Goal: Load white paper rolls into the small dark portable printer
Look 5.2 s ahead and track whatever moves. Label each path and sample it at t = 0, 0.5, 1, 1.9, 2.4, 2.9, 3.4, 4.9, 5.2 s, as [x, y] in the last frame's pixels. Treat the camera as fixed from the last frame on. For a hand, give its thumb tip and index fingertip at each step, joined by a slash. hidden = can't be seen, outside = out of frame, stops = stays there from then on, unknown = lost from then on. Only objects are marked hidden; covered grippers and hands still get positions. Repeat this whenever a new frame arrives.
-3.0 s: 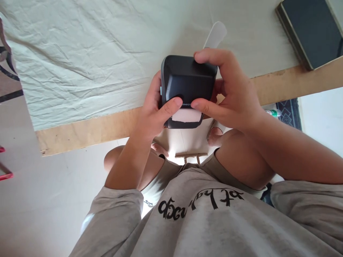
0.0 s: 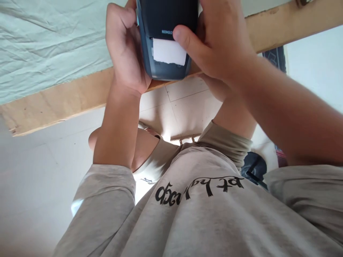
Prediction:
small dark portable printer: [166, 36] [158, 48] [159, 34] [155, 7] outside outside outside hidden [157, 3]
white paper roll with narrow core: [169, 52] [156, 55] [159, 54] [156, 53] [156, 11] [157, 11] outside outside outside
white paper roll with wide black core: outside outside outside outside outside outside outside [213, 12] [221, 6]
right hand: [171, 43]/outside [171, 24]/outside [178, 42]/outside [176, 45]/outside unknown

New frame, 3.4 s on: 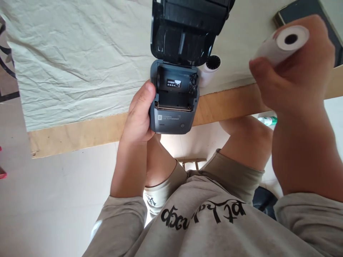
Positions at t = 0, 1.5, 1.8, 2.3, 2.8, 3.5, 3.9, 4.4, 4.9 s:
small dark portable printer: [176, 82] hidden [175, 84] [176, 85] [167, 94] [173, 81] [176, 81] [175, 93] [177, 95]
white paper roll with narrow core: [280, 46] [246, 55] stops
white paper roll with wide black core: [208, 70] [214, 87] [219, 87] [242, 93] [194, 81] [177, 97] [177, 100] [176, 118] [176, 118]
right hand: [248, 69]/[254, 48] [211, 99]/[212, 77] [221, 102]/[216, 71] [233, 102]/[236, 71] [199, 97]/[186, 56] [187, 102]/[185, 107] [210, 86]/[225, 31] [182, 97]/[182, 65] [180, 101]/[180, 69]

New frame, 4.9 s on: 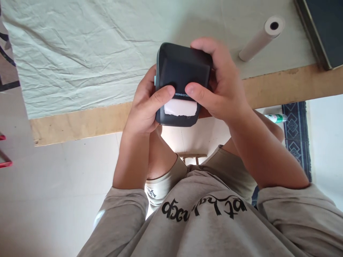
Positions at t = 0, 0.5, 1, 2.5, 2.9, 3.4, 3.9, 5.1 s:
small dark portable printer: [182, 82] [182, 82] [181, 82] [181, 79] [180, 68] [177, 61] [180, 65] [181, 68]
white paper roll with wide black core: [181, 108] [180, 109] [180, 108] [178, 104] [181, 79] [182, 85] [227, 61] [219, 58]
left hand: [173, 79]/[178, 76] [174, 76]/[178, 72] [172, 74]/[178, 73] [144, 46]/[175, 70] [153, 49]/[175, 67] [151, 51]/[174, 66] [143, 50]/[175, 66] [149, 59]/[174, 64]

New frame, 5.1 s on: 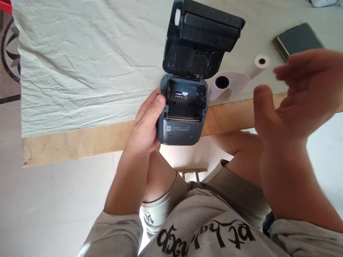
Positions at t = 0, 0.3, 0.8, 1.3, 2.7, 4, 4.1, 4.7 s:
small dark portable printer: [184, 94] [184, 94] [183, 95] [183, 94] [185, 100] [183, 107] stops
white paper roll with narrow core: [257, 66] [257, 66] [254, 84] [284, 81] [185, 124] [181, 134] stops
left hand: [156, 88]/[178, 91] [151, 88]/[179, 90] [153, 86]/[179, 91] [152, 86]/[179, 90] [181, 125]/[173, 83] [145, 92]/[178, 95] [137, 91]/[178, 95] [128, 96]/[164, 109]
right hand: [248, 96]/[274, 62] [245, 82]/[255, 48] [246, 93]/[249, 72] [242, 108]/[299, 52] unknown

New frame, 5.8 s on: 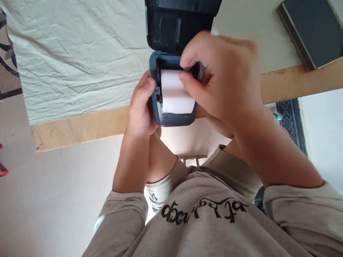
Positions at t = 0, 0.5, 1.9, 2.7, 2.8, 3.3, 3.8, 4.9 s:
small dark portable printer: [174, 71] [177, 78] [175, 77] [176, 77] [176, 77] [175, 78] [175, 78] [173, 89]
white paper roll with narrow core: [177, 86] [246, 80] [254, 40] stops
white paper roll with wide black core: [215, 59] [215, 59] [221, 69] [226, 73] [225, 74] [225, 76] [229, 62] [179, 69]
left hand: [131, 68]/[169, 77] [149, 74]/[168, 73] [151, 71]/[170, 72] [144, 70]/[167, 71] [152, 70]/[170, 72] [137, 66]/[170, 71] [160, 79]/[169, 74] [157, 77]/[168, 72]
right hand: [188, 76]/[191, 74] [226, 83]/[215, 71] [215, 84]/[213, 61] [223, 86]/[222, 57] [217, 86]/[220, 62] [213, 88]/[217, 70] [219, 84]/[220, 32] [179, 78]/[193, 78]

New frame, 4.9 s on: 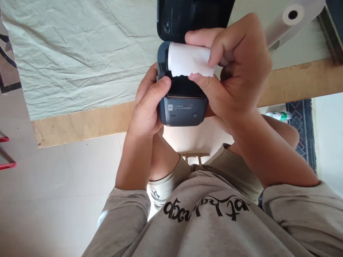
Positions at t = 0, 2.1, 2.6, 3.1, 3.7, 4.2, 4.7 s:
small dark portable printer: [182, 84] [186, 80] [188, 81] [184, 76] [183, 67] [170, 71] [184, 74]
white paper roll with wide black core: [190, 61] [183, 105] [186, 107] [181, 101] [186, 78] [190, 78] hidden
left hand: [165, 70]/[177, 64] [180, 77]/[181, 70] [152, 61]/[180, 74] [156, 62]/[172, 61] [171, 69]/[175, 67] [164, 73]/[179, 65] [161, 69]/[181, 63]
right hand: [192, 71]/[208, 72] [188, 88]/[189, 47] [199, 89]/[197, 41] [195, 101]/[199, 31] [212, 21]/[214, 32] [189, 52]/[199, 38] unknown

